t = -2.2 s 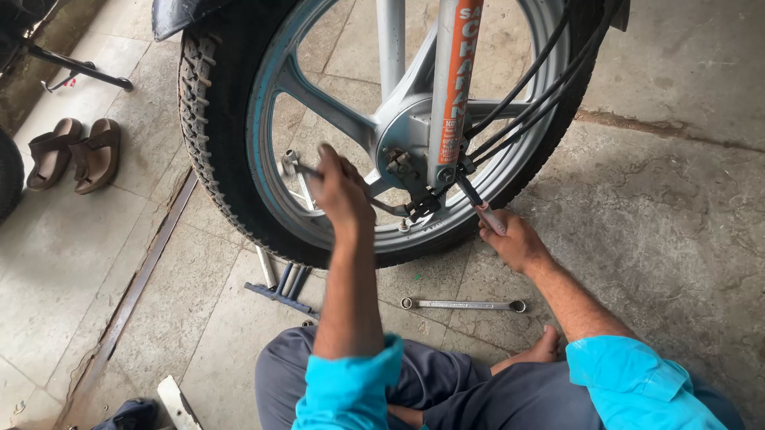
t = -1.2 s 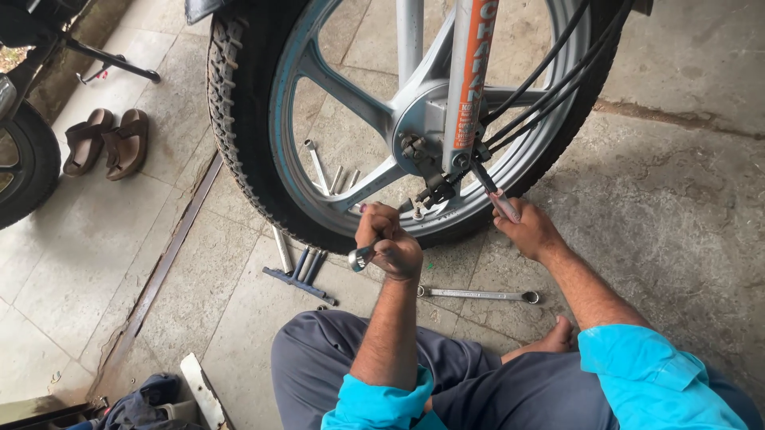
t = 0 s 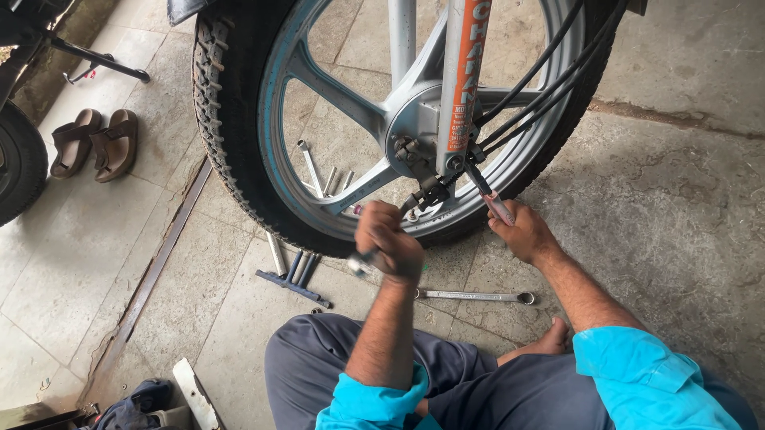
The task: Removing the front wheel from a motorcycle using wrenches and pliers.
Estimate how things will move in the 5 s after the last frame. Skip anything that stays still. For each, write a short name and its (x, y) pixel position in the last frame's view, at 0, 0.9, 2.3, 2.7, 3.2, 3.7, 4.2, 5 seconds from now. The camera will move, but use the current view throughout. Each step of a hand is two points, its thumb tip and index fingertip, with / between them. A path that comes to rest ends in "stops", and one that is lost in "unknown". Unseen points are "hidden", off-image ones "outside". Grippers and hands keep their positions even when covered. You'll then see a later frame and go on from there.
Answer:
long offset ring spanner: (382, 235) (347, 176) (427, 264) (423, 262) (343, 164) (324, 178) (363, 233) (382, 244)
pliers with pink handles: (489, 195) (485, 187) (486, 187) (488, 189) (480, 183) (472, 175) stops
left hand: (371, 226)/(395, 231) (395, 199)/(384, 196) (420, 210)/(413, 214) (486, 321)/(451, 304) (308, 119)/(320, 135) (388, 191)/(373, 186) (383, 205)/(375, 208) (393, 206)/(387, 205)
right hand: (491, 221)/(494, 218) (489, 216)/(491, 213) (488, 217)/(490, 213) (490, 218)/(491, 213) (484, 217)/(486, 214) (476, 208)/(475, 204) stops

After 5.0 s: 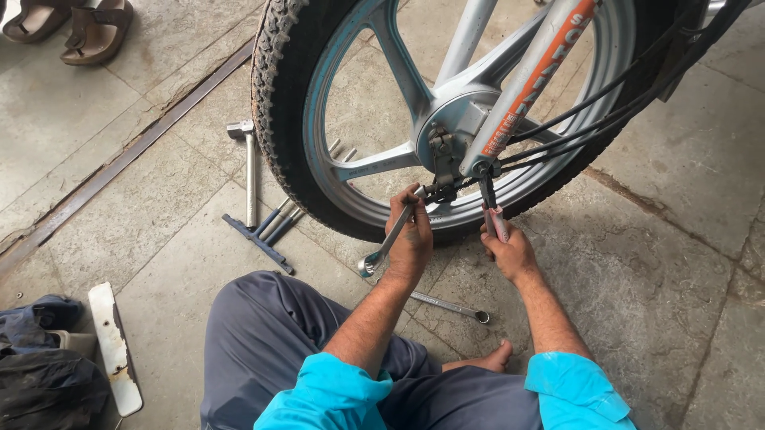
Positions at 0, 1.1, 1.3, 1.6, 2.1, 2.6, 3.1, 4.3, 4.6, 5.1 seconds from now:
long offset ring spanner: (393, 232) (377, 148) (375, 152) (371, 153) (411, 262) (401, 256) (409, 260) (436, 267) (411, 233) (397, 129)
left hand: (419, 201)/(414, 197) (408, 167)/(395, 160) (421, 184)/(403, 176) (399, 188)/(390, 178) (413, 213)/(417, 203) (405, 211)/(400, 193) (420, 212)/(411, 190) (470, 269)/(460, 255) (421, 212)/(435, 220) (419, 152)/(407, 143)

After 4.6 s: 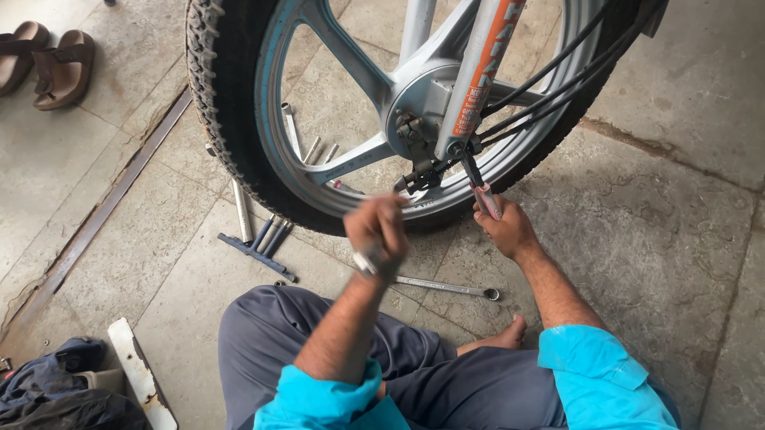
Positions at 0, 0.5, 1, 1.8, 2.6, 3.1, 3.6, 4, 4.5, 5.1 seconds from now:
long offset ring spanner: (381, 227) (355, 121) (349, 152) (406, 250) (411, 248) (357, 131) (345, 122) (382, 240) (408, 252) (406, 258)
left hand: (386, 204)/(405, 209) (383, 140)/(369, 133) (375, 178)/(365, 169) (406, 205)/(395, 184) (455, 264)/(439, 262) (342, 72)/(333, 79) (371, 175)/(362, 163) (383, 194)/(382, 178) (408, 202)/(393, 179) (424, 234)/(425, 231)

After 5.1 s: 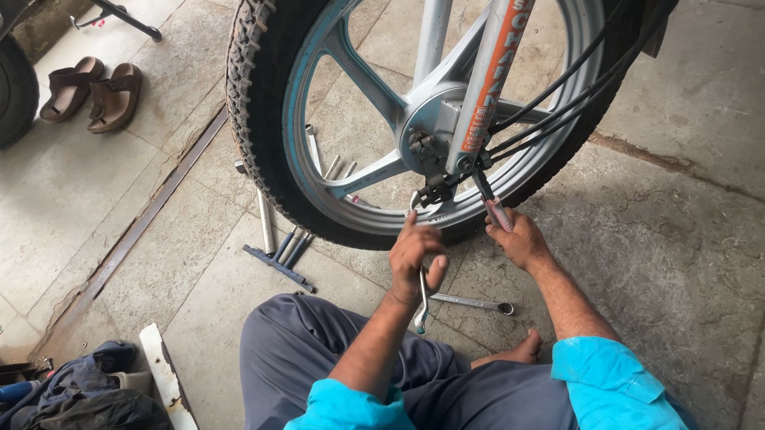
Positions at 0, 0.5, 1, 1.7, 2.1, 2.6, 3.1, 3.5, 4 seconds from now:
long offset ring spanner: (421, 265) (370, 142) (369, 147) (395, 255) (417, 266) (422, 267) (399, 253) (375, 155) (362, 162)
left hand: (436, 241)/(438, 239) (360, 97)/(370, 119) (406, 181)/(393, 175) (408, 209)/(405, 193) (417, 212)/(407, 196) (420, 220)/(409, 198) (409, 221)/(418, 232) (371, 115)/(374, 132) (404, 189)/(381, 184)

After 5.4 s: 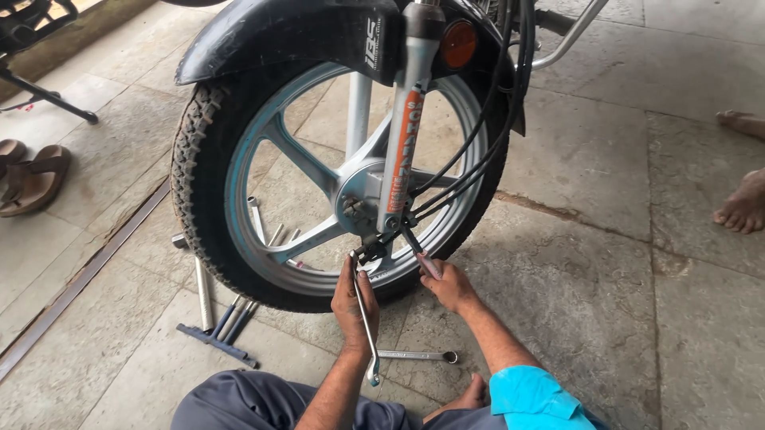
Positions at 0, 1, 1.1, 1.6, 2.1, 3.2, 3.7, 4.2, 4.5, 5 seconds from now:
long offset ring spanner: (366, 319) (312, 236) (316, 218) (319, 216) (303, 222) (370, 324) (370, 319) (313, 219) (310, 219) (320, 281)
left hand: (361, 273)/(349, 255) (314, 204)/(331, 219) (309, 182)/(317, 194) (332, 223)/(313, 216) (313, 230)/(298, 222) (376, 307)/(377, 296) (380, 289)/(381, 289) (304, 188)/(305, 185) (305, 185)/(299, 179) (317, 282)/(327, 289)

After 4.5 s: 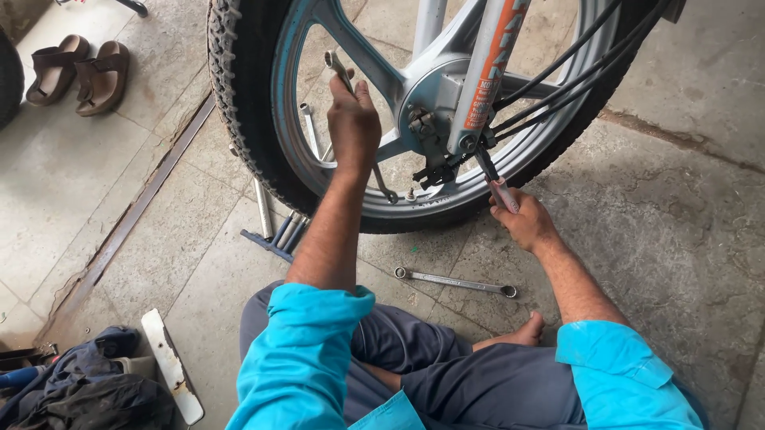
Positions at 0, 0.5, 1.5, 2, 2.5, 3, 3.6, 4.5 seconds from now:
long offset ring spanner: (361, 129) (373, 204) (401, 224) (416, 225) (413, 225) (397, 232) (377, 221) (369, 124)
left hand: (354, 86)/(348, 78) (369, 206)/(380, 212) (407, 242)/(408, 231) (427, 239)/(426, 225) (424, 187)/(422, 167) (413, 187)/(411, 173) (404, 183)/(408, 175) (340, 66)/(344, 80)

